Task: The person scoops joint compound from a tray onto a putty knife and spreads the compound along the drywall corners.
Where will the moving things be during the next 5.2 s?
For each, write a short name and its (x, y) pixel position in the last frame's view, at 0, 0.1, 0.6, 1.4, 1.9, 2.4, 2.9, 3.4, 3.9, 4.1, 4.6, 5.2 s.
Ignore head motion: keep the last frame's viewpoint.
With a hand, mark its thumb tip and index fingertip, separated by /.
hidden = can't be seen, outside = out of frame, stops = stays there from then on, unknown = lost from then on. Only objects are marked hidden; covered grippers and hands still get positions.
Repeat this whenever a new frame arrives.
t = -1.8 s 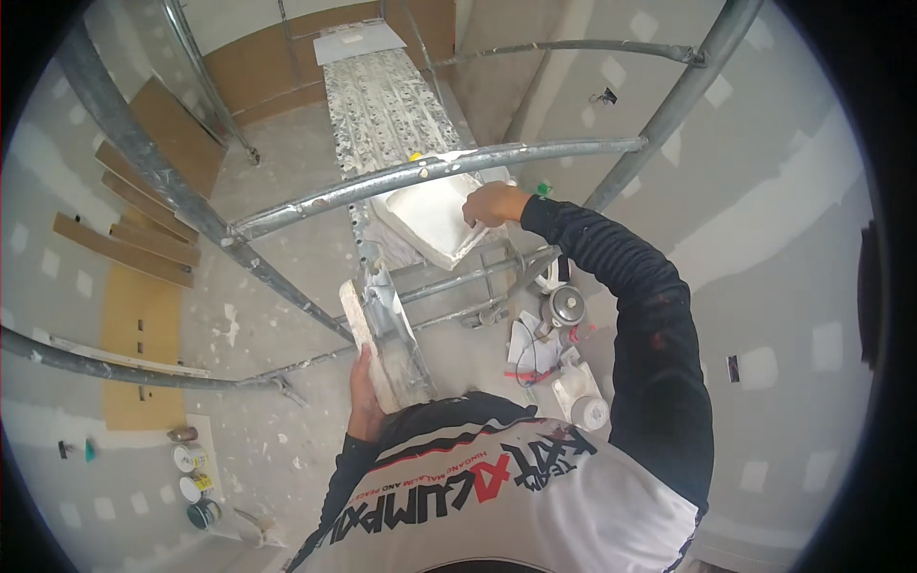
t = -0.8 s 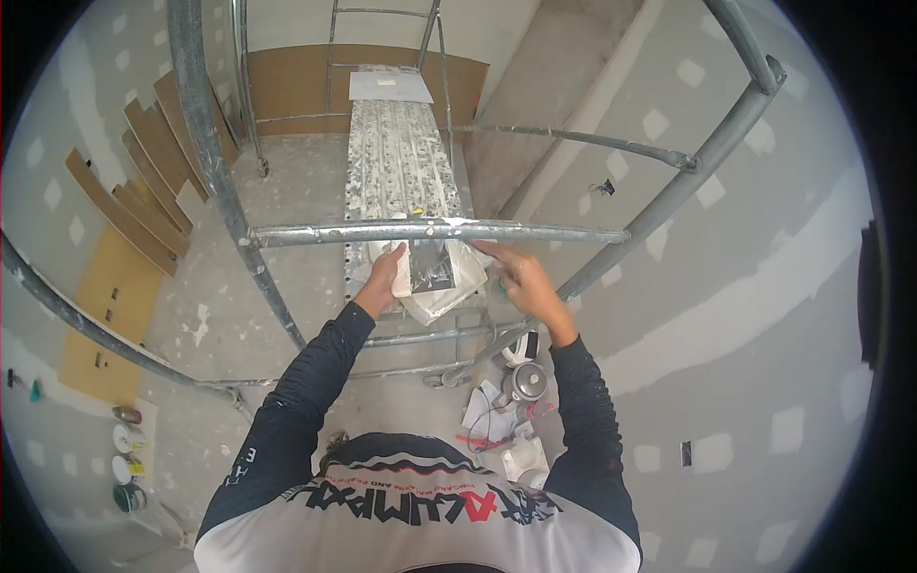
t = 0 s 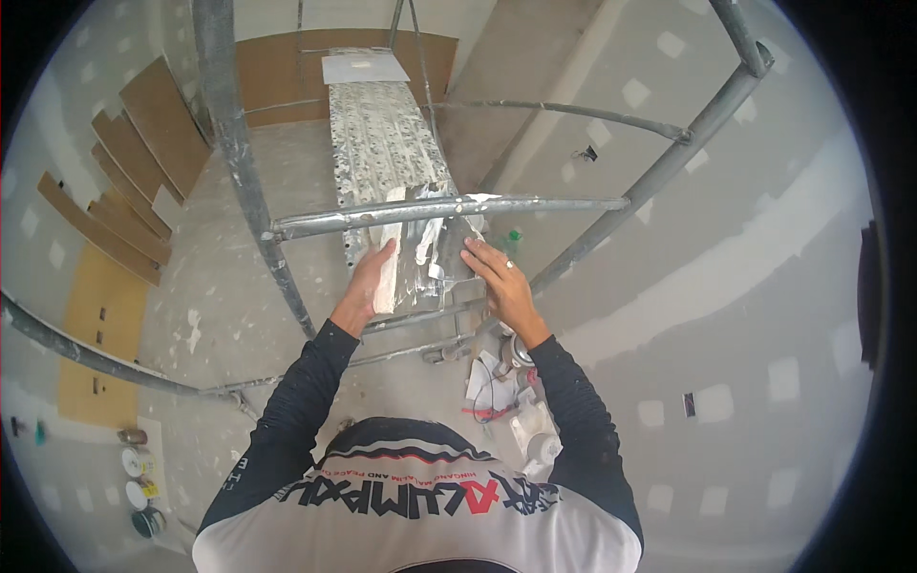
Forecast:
wide metal skimming blade with long white grip: (410, 252) (411, 259) (447, 308) (574, 493) (566, 570) (562, 562) (566, 546) (573, 545) (584, 535) (581, 540) (585, 524) (636, 538)
putty knife with white-coated handle: (461, 246) (462, 255) (514, 324) (527, 555) outside outside outside outside outside outside outside outside
left hand: (393, 240)/(407, 244) (390, 245)/(407, 249) (426, 296)/(442, 304) (555, 504)/(561, 484) outside/(557, 561) (568, 555)/(567, 558) (571, 531)/(569, 538) (584, 530)/(578, 541) (592, 516)/(585, 530) (588, 523)/(580, 535) (591, 511)/(587, 520) (635, 534)/(635, 527)
right hand: (491, 277)/(466, 252) (492, 281)/(467, 253) (510, 348)/(520, 319) (519, 570)/(525, 554) outside outside outside outside outside outside outside outside

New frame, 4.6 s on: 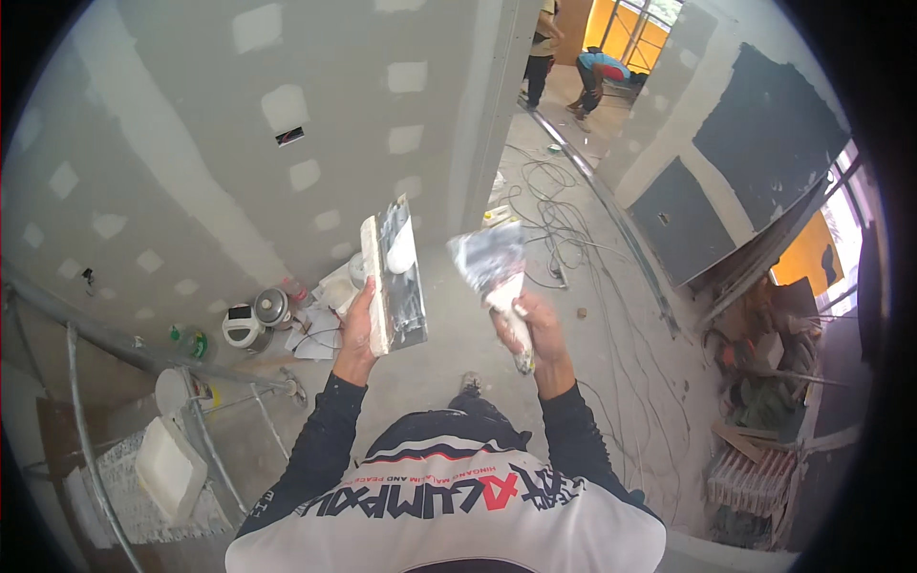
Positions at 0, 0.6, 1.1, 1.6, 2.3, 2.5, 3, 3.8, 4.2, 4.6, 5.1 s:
wide metal skimming blade with long white grip: (393, 278) (412, 206) (441, 226) (408, 242) (425, 206) (433, 208) (445, 209) (462, 209) (455, 202) (451, 195) (366, 246)
putty knife with white-coated handle: (497, 282) (512, 274) (501, 209) (451, 231) (518, 213) (527, 215) (528, 247) (522, 251) (528, 237) (516, 236) (500, 243)
left hand: (370, 279)/(389, 274) (399, 216)/(397, 211) (435, 241)/(424, 227) (393, 235)/(408, 239) (404, 202)/(408, 203) (418, 210)/(417, 206) (439, 219)/(430, 209) (457, 221)/(445, 207) (449, 216)/(439, 205) (431, 202)/(426, 190) (348, 242)/(363, 239)
right hand: (517, 300)/(490, 299) (525, 289)/(512, 284) (511, 223)/(496, 217) (479, 263)/(456, 229) (532, 244)/(525, 213) (542, 245)/(535, 218) (552, 260)/(533, 247) (543, 258)/(521, 251) (554, 244)/(529, 238) (539, 239)/(510, 232) (515, 259)/(502, 243)

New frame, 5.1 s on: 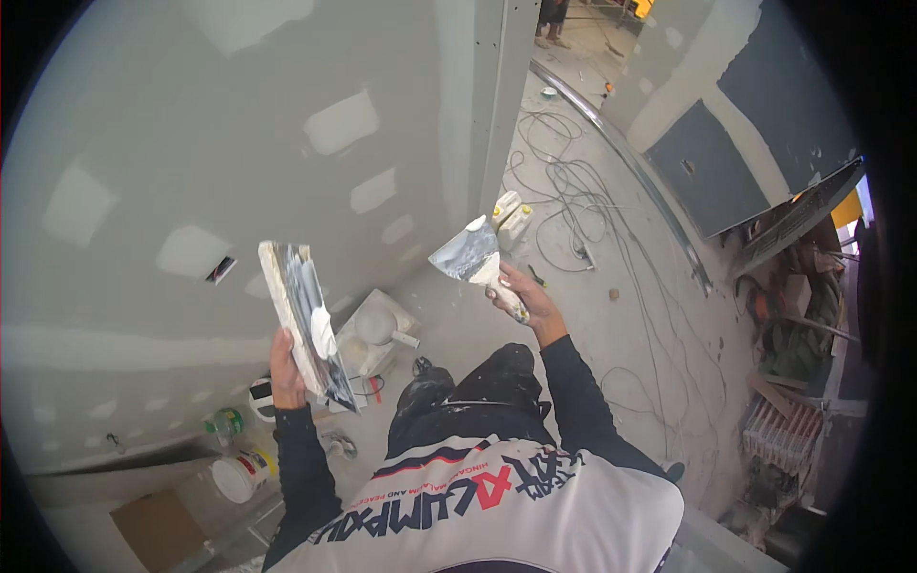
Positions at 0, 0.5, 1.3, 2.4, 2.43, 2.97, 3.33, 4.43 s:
wide metal skimming blade with long white grip: (305, 324) (368, 404) (367, 395) (372, 367) (371, 366) (367, 359) (376, 328) (412, 274)
putty knife with white-coated handle: (479, 264) (472, 252) (459, 233) (474, 199) (473, 194) (491, 153) (529, 164) (577, 255)
left hand: (281, 328)/(302, 314) (357, 418)/(365, 407) (354, 404)/(363, 395) (353, 374)/(368, 369) (354, 372)/(368, 365) (349, 372)/(356, 356) (357, 342)/(369, 326) (386, 296)/(395, 272)
right hand: (503, 281)/(483, 261) (479, 253)/(474, 249) (466, 235)/(464, 229) (481, 192)/(475, 194) (482, 188)/(476, 190) (496, 139)/(493, 142) (559, 177)/(532, 154) (582, 297)/(578, 253)

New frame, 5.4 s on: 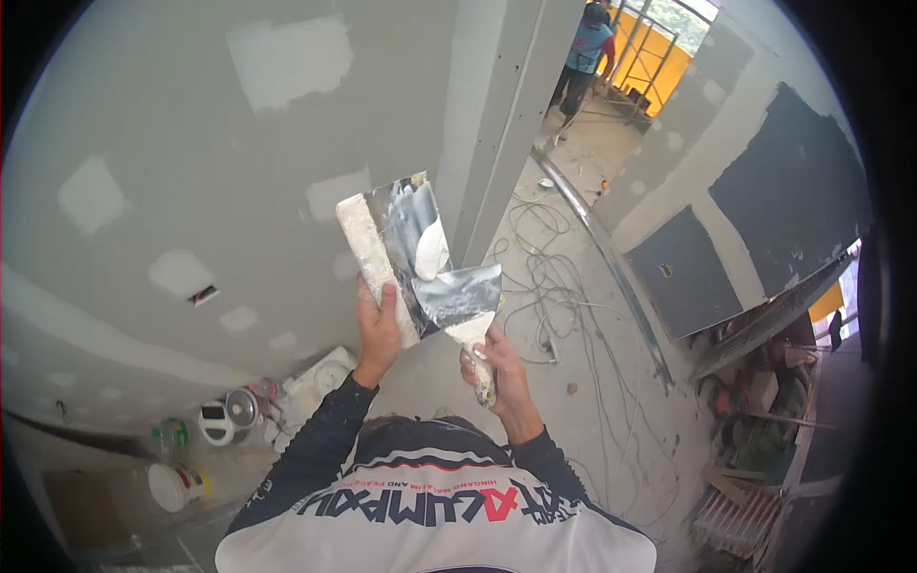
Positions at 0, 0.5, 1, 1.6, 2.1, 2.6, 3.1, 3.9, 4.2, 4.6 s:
wide metal skimming blade with long white grip: (397, 255) (425, 316) (401, 275) (399, 221) (392, 230) (329, 282) (332, 271) (343, 274) (358, 277) (368, 268)
putty knife with white-coated handle: (466, 319) (495, 270) (439, 272) (459, 293) (448, 217) (459, 211) (475, 179) (452, 47) (428, 68) (359, 246)
left hand: (386, 281)/(380, 260) (405, 329)/(402, 313) (383, 272)/(404, 277) (377, 229)/(382, 222) (366, 240)/(372, 227) (307, 286)/(314, 277) (312, 279)/(321, 269) (323, 278)/(334, 268) (336, 273)/(349, 270) (360, 260)/(378, 269)
right hand: (477, 346)/(469, 319) (503, 304)/(495, 274) (486, 290)/(445, 273) (460, 317)/(466, 295) (437, 240)/(452, 220) (443, 212)/(458, 204) (480, 178)/(477, 175) (455, 57)/(440, 37) (438, 68)/(445, 53) (380, 284)/(355, 240)

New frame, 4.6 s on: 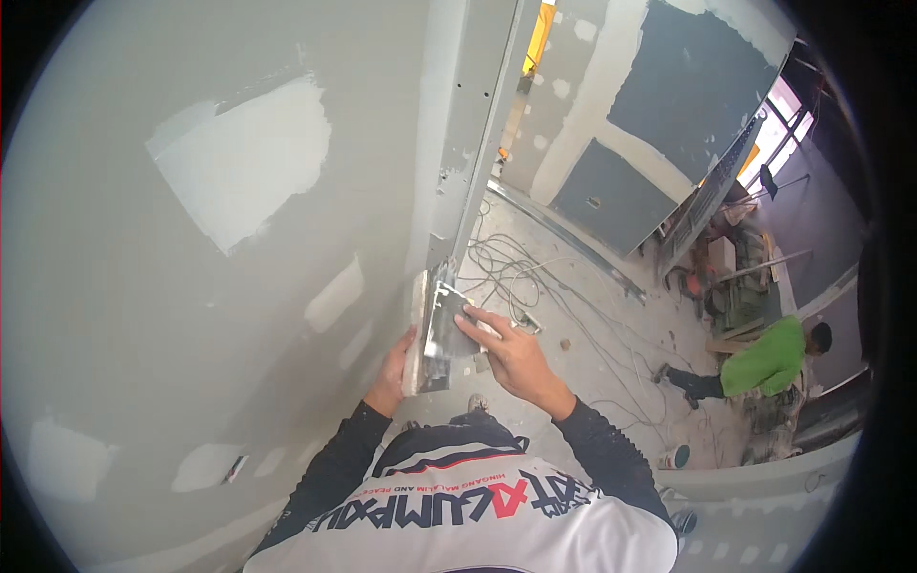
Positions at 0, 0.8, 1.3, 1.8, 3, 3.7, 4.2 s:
wide metal skimming blade with long white grip: (426, 332) (384, 379) (388, 372) (398, 364) (399, 355) (367, 377) (366, 381)
putty knife with white-coated handle: (457, 319) (433, 259) (453, 211) (456, 140) (420, 306) (447, 280) (425, 2)
left hand: (414, 327)/(435, 328) (363, 381)/(382, 377) (368, 376)/(389, 374) (376, 368)/(394, 362) (376, 358)/(400, 354) (343, 383)/(361, 384) (342, 383)/(360, 383)
right hand: (496, 349)/(462, 317) (429, 272)/(423, 261) (463, 212)/(447, 210) (453, 150)/(451, 157) (438, 344)/(413, 301) (468, 320)/(458, 278) (439, 45)/outside

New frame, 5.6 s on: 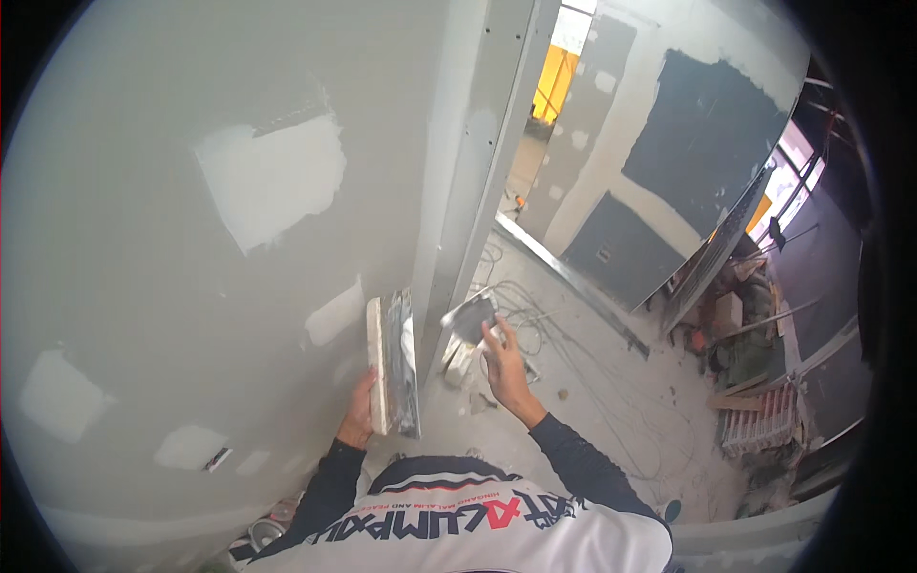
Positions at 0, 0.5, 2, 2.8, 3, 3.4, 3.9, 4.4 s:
wide metal skimming blade with long white grip: (393, 362) (399, 380) (408, 372) (435, 273) (450, 271) (454, 279) (430, 251) (409, 288)
putty knife with white-coated handle: (476, 321) (510, 82) (445, 352) (459, 371) (454, 353) (469, 340) (463, 318) outside
left hand: (375, 365)/(392, 373) (372, 379)/(391, 376) (392, 366)/(411, 369) (411, 291)/(409, 276) (422, 294)/(417, 275) (416, 310)/(417, 285) (399, 261)/(395, 244) (387, 294)/(386, 285)
right hand: (492, 356)/(486, 324) (489, 121)/(492, 79) (471, 392)/(455, 353) (481, 400)/(462, 374) (478, 383)/(459, 358) (487, 375)/(470, 350) (492, 355)/(478, 330) outside

